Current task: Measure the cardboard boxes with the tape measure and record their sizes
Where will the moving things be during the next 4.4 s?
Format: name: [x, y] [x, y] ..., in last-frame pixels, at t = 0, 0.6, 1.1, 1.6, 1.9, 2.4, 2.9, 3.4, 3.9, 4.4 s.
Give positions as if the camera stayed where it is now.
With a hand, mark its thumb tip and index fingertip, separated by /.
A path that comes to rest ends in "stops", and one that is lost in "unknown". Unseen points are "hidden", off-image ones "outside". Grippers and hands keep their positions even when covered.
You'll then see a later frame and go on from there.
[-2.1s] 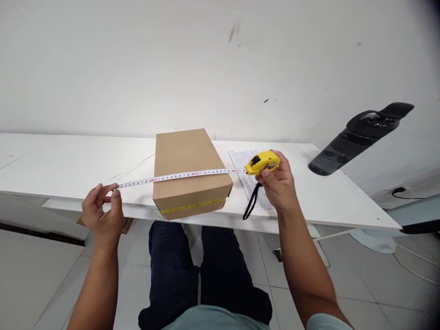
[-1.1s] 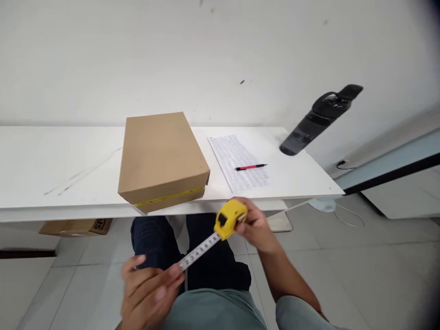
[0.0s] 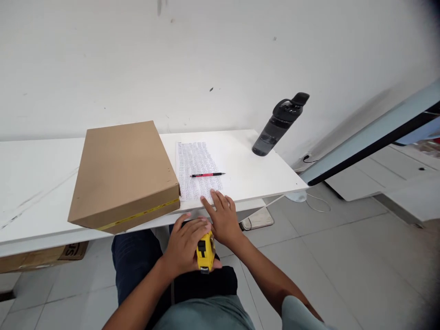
yellow tape measure: [205, 252] [194, 213] [181, 216] [183, 217] [183, 218] [183, 218] [182, 218] [183, 218] [183, 218] [185, 221]
red and black pen: [208, 174] [213, 169] [237, 180] [231, 183] [230, 184] [230, 183] [230, 184] [230, 183] [230, 183] [232, 202]
handwritten sheet of paper: [199, 171] [187, 178] stops
left hand: [220, 270]/[213, 228] [204, 221]/[196, 201] [192, 219]/[182, 202] [194, 222]/[184, 205] [194, 223]/[184, 204] [194, 223]/[184, 204] [194, 223]/[183, 204] [194, 223]/[184, 205] [194, 223]/[184, 205] [199, 231]/[185, 207]
right hand: [204, 215]/[202, 198] [210, 172]/[211, 173] [216, 178]/[217, 191] [211, 183]/[218, 196] [210, 186]/[218, 198] [212, 185]/[219, 196] [212, 186]/[222, 197] [213, 185]/[220, 196] [214, 184]/[223, 195] [214, 188]/[220, 198]

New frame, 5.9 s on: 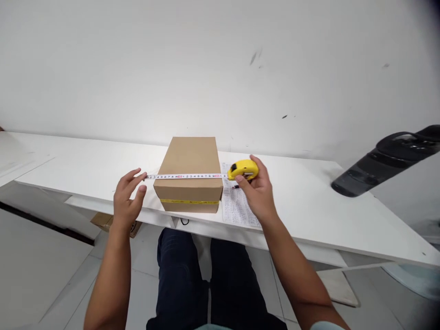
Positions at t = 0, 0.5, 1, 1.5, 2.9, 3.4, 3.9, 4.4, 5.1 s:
yellow tape measure: [243, 171] [240, 169] [249, 224] [257, 208] [278, 191] [263, 170] [264, 205] [266, 216] [264, 223]
left hand: [142, 185]/[146, 175] [148, 189]/[149, 182] [236, 245]/[234, 236] [219, 182]/[210, 175] [148, 202]/[157, 196] [155, 191]/[153, 177] [170, 219]/[178, 222] [241, 217]/[236, 200] [182, 187]/[160, 171]
right hand: [234, 175]/[246, 156] [236, 175]/[245, 155] [243, 232]/[247, 209] [257, 204]/[254, 200] [272, 198]/[280, 178] [261, 178]/[270, 160] [264, 210]/[263, 188] [270, 216]/[274, 208] [267, 221]/[264, 212]

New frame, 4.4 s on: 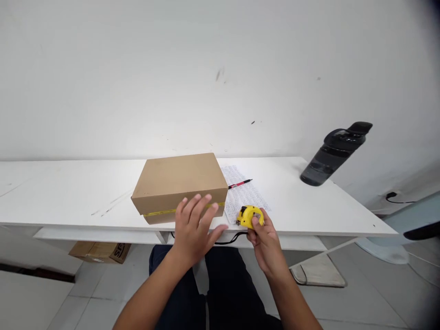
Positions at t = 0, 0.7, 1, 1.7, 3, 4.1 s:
brown cardboard box with yellow tape: [180, 186] [180, 187] [178, 187] [195, 194] [181, 177] [181, 177]
yellow tape measure: [250, 217] [250, 225] [218, 234] [183, 262] [232, 173] [245, 271]
left hand: [226, 223]/[218, 207] [167, 201]/[143, 188] [149, 222]/[139, 211] unknown
right hand: [253, 217]/[257, 208] [251, 223]/[249, 214] [222, 232]/[218, 212] [193, 289]/[186, 241] [230, 180]/[236, 159] [260, 272]/[241, 274]

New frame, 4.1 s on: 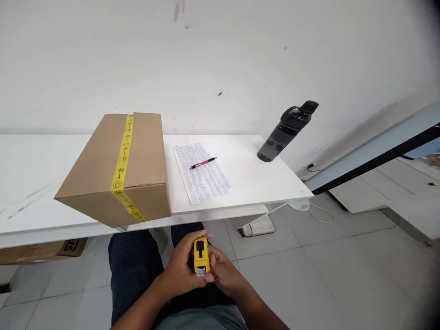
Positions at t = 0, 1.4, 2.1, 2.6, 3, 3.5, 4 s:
yellow tape measure: [201, 256] [201, 224] [202, 225] [202, 225] [203, 225] [202, 225] [202, 230]
red and black pen: [203, 163] [233, 183] [235, 184] [235, 183] [236, 183] [236, 183] [243, 192]
left hand: [212, 282]/[202, 231] [206, 227]/[200, 210] [207, 229]/[201, 210] [209, 228]/[201, 210] [209, 228]/[200, 210] [208, 228]/[200, 210] [207, 239]/[201, 214]
right hand: [214, 255]/[197, 258] [210, 184]/[220, 195] [211, 185]/[223, 195] [212, 185]/[224, 195] [214, 184]/[226, 194] [215, 184]/[228, 192] [214, 184]/[221, 194]

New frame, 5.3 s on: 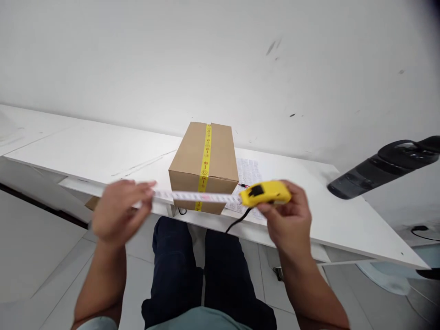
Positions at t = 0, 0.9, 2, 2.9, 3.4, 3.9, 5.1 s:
brown cardboard box with yellow tape: [205, 167] [205, 167] [197, 166] [196, 166] [196, 166] [196, 166] [205, 190]
yellow tape measure: [265, 193] [267, 197] [292, 186] [295, 140] [265, 141] [248, 225] [200, 267]
right hand: [254, 202]/[272, 183] [266, 206]/[266, 184] [291, 185]/[291, 186] [296, 145]/[299, 132] [265, 146]/[268, 131] [254, 235]/[250, 207] [209, 295]/[197, 243]

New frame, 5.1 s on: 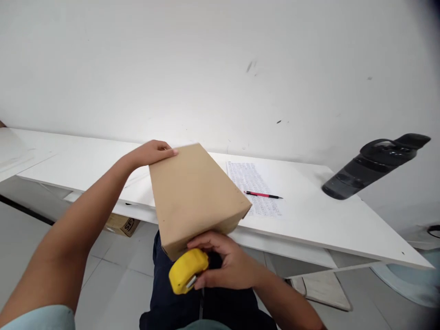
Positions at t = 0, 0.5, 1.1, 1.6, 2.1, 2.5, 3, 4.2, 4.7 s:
brown cardboard box with yellow tape: [195, 197] [203, 178] stops
yellow tape measure: [188, 270] [224, 224] [276, 185] [253, 178] [292, 218] [244, 282] [252, 276] [273, 236] [274, 236]
red and black pen: [263, 195] [263, 195] [263, 195] [263, 195] [263, 195] [263, 195] [263, 195] [293, 185] [290, 185]
left hand: [165, 142]/[163, 159] [171, 215]/[176, 190] [134, 198]/[135, 193] [168, 211]/[168, 183] [152, 235]/[156, 233] [240, 306]/[241, 285] [271, 304]/[262, 254] [279, 245]/[273, 220] [280, 246]/[273, 218]
right hand: [195, 296]/[187, 247] [222, 241]/[228, 216] [275, 196]/[283, 178] [253, 185]/[258, 170] [291, 229]/[289, 207] [253, 289]/[238, 277] [282, 200]/[281, 191] [280, 204]/[285, 216] [282, 204]/[287, 217]

